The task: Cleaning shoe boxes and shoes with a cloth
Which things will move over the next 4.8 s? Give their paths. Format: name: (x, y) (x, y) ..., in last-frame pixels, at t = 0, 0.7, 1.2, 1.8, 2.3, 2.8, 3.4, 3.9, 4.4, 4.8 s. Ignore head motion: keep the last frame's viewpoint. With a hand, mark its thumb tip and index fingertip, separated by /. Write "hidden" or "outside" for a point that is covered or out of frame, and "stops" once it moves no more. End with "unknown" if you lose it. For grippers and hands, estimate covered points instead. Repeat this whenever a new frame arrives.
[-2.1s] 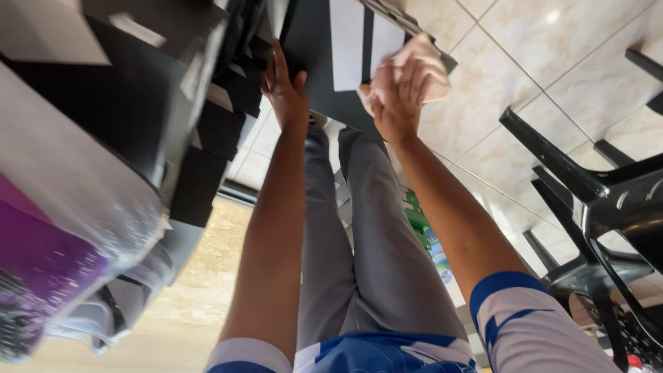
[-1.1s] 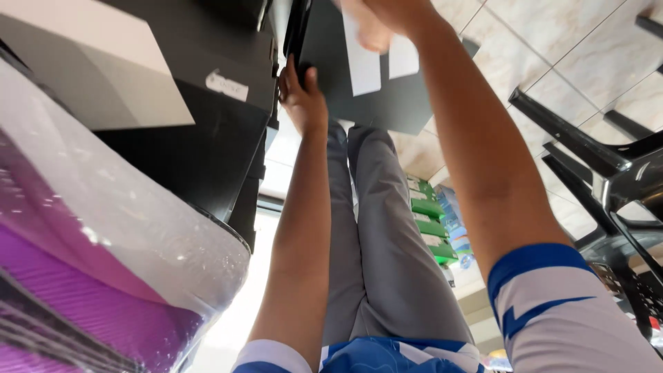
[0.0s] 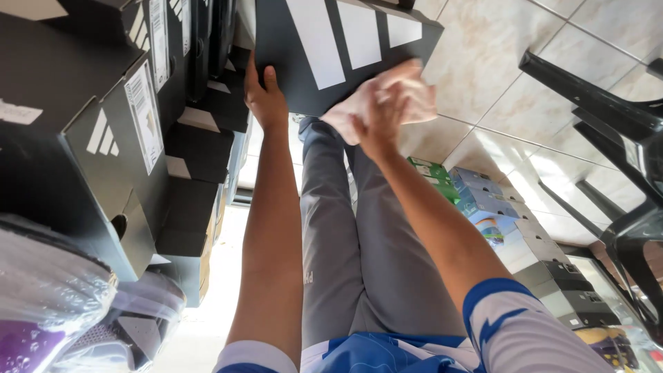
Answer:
pale pink cloth: (388, 98) (387, 112) (317, 105) (244, 46) (251, 66) (235, 42) (333, 153) (297, 168) (317, 176) (286, 183)
black Adidas shoe box: (342, 50) (342, 59) (347, 53) (347, 53) (329, 46) (352, 70) (318, 109) (328, 111) stops
left hand: (268, 70)/(250, 55) (271, 71)/(255, 57) (287, 102)/(268, 95) (244, 56)/(244, 42) (238, 58)/(254, 46) (222, 74)/(231, 63) (298, 200)/(265, 189) (286, 207)/(247, 200) (286, 207)/(240, 197) (286, 205)/(242, 194)
right hand: (349, 112)/(369, 84) (385, 109)/(374, 109) (322, 117)/(308, 128) (372, 76)/outside (364, 69)/outside (372, 113)/(398, 72) (322, 164)/(321, 136) (309, 185)/(291, 167) (324, 195)/(309, 184) (300, 215)/(283, 201)

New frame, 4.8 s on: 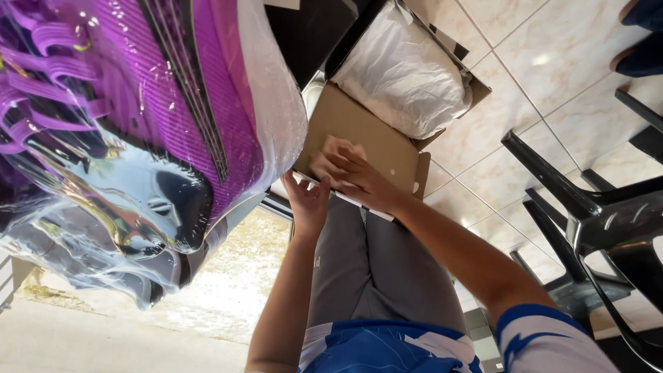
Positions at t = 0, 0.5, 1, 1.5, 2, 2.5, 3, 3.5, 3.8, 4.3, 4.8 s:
pale pink cloth: (337, 159) (334, 129) (499, 150) (438, 143) (439, 173) (506, 256) (464, 363) (253, 308) (251, 239) (212, 212) (197, 218)
black Adidas shoe box: (383, 114) (383, 117) (430, 90) (413, 83) (409, 107) (455, 205) outside (129, 326) (130, 258) (104, 221) (104, 213)
left hand: (325, 180)/(290, 157) (325, 177)/(292, 157) (377, 106)/(356, 73) (381, 41)/(360, 27) (366, 76)/(347, 69) (374, 243)/(364, 173) outside (176, 317)/(165, 292) (158, 271)/(148, 250) (131, 229)/(136, 220) (130, 231)/(150, 216)
right hand: (341, 191)/(327, 174) (328, 152)/(324, 131) (500, 158)/(510, 140) (455, 113)/(445, 117) (452, 154)/(437, 144) (501, 243)/(505, 224) outside/(421, 276) (231, 305)/(223, 259) (239, 237)/(233, 205) (202, 208)/(197, 176) (189, 215)/(186, 189)

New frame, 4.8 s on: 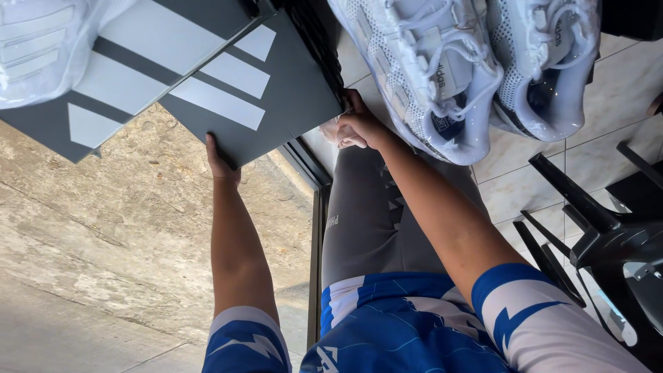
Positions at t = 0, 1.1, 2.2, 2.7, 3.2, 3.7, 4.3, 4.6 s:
pale pink cloth: (340, 133) (519, 149) (522, 69) (529, 47) (567, 25) (573, 40) (550, 56) (517, 62)
black Adidas shoe box: (254, 88) (277, 153) hidden hidden hidden hidden hidden hidden
left hand: (205, 134)/(217, 128) (388, 185)/(380, 178) (489, 28)/(489, 9) (495, 28)/(496, 8) (491, 30)/(488, 11) (496, 31)/(494, 13) (485, 33)/(485, 15) (486, 32)/(489, 11)
right hand: (337, 126)/(339, 97) (517, 147)/(544, 129) (499, 71)/(527, 53) (509, 60)/(532, 33) outside/(558, 10) (573, 23)/(562, 37) (542, 68)/(540, 50) (507, 82)/(507, 58)

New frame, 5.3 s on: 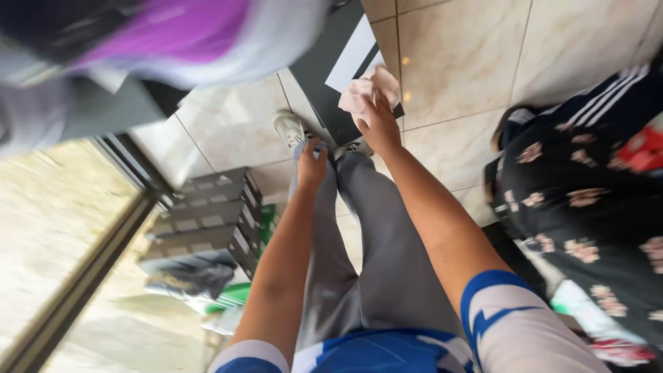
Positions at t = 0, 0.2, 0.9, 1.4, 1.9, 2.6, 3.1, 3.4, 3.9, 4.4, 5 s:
pale pink cloth: (369, 93) (375, 92) (371, 78) (319, 69) (331, 133) outside (413, 25) (402, 4) (315, 29) (297, 117) (293, 97)
black Adidas shoe box: (347, 73) (347, 73) (347, 73) (347, 73) (347, 73) (347, 73) (347, 73) (347, 73) (337, 48) (312, 102) (317, 101)
left hand: (327, 148)/(321, 139) (334, 160)/(331, 154) (400, 134)/(397, 133) (374, 102)/(360, 116) (371, 105)/(362, 112) (373, 107)/(360, 114) (373, 98)/(362, 106) (374, 98)/(361, 106) (350, 132)/(319, 130) (314, 187)/(282, 179) (330, 187)/(299, 182)
right hand: (360, 122)/(363, 96) (371, 124)/(373, 96) (394, 107)/(377, 73) (350, 74)/(323, 87) (340, 134)/(330, 135) outside (403, 31)/(397, 37) (389, 0)/(385, 12) (334, 64)/(316, 54) (304, 128)/(286, 107) (303, 106)/(285, 100)

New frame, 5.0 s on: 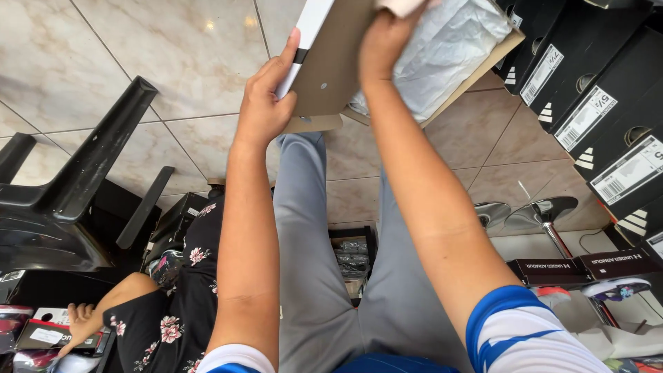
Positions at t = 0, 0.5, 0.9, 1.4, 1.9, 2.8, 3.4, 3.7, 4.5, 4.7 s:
pale pink cloth: (404, 7) (402, 17) (401, 25) (419, 89) (445, 137) (399, 219) outside outside hidden hidden
black Adidas shoe box: (399, 57) (396, 62) (392, 68) (418, 62) (429, 71) (329, 155) outside hidden hidden hidden
left hand: (285, 98)/(297, 36) (283, 99)/(294, 39) (284, 99)/(292, 41) (325, 121)/(332, 65) (397, 73)/(369, 31) (256, 246)/(220, 170) outside unknown

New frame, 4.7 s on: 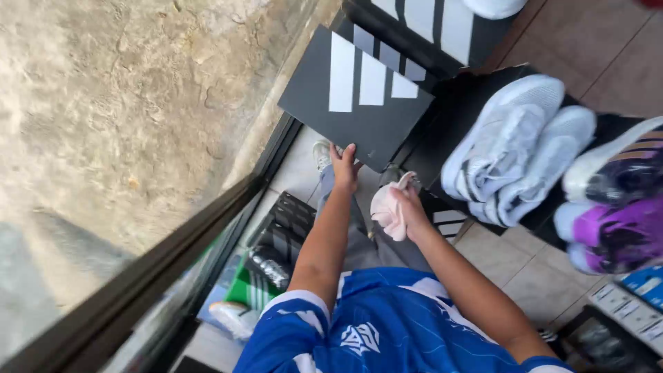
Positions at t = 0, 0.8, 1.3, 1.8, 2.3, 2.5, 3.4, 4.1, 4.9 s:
pale pink cloth: (392, 207) (381, 159) (383, 158) (390, 168) (432, 235) (482, 289) outside (607, 344) (462, 250)
black Adidas shoe box: (355, 98) (370, 72) (370, 69) (364, 72) (381, 78) (381, 78) (381, 78) (381, 78) hidden
left hand: (358, 143)/(333, 139) (332, 103)/(329, 99) (327, 102)/(333, 102) (331, 107)/(326, 108) (423, 217)/(428, 205) (476, 284)/(489, 268) outside/(586, 357) (575, 366)/(561, 339) (456, 294)/(445, 289)
right hand: (393, 185)/(404, 176) (388, 143)/(400, 140) (391, 143)/(400, 140) (390, 156)/(403, 152) (431, 241)/(459, 218) (482, 292)/(508, 279) outside (610, 357)/(623, 324) (471, 260)/(462, 250)

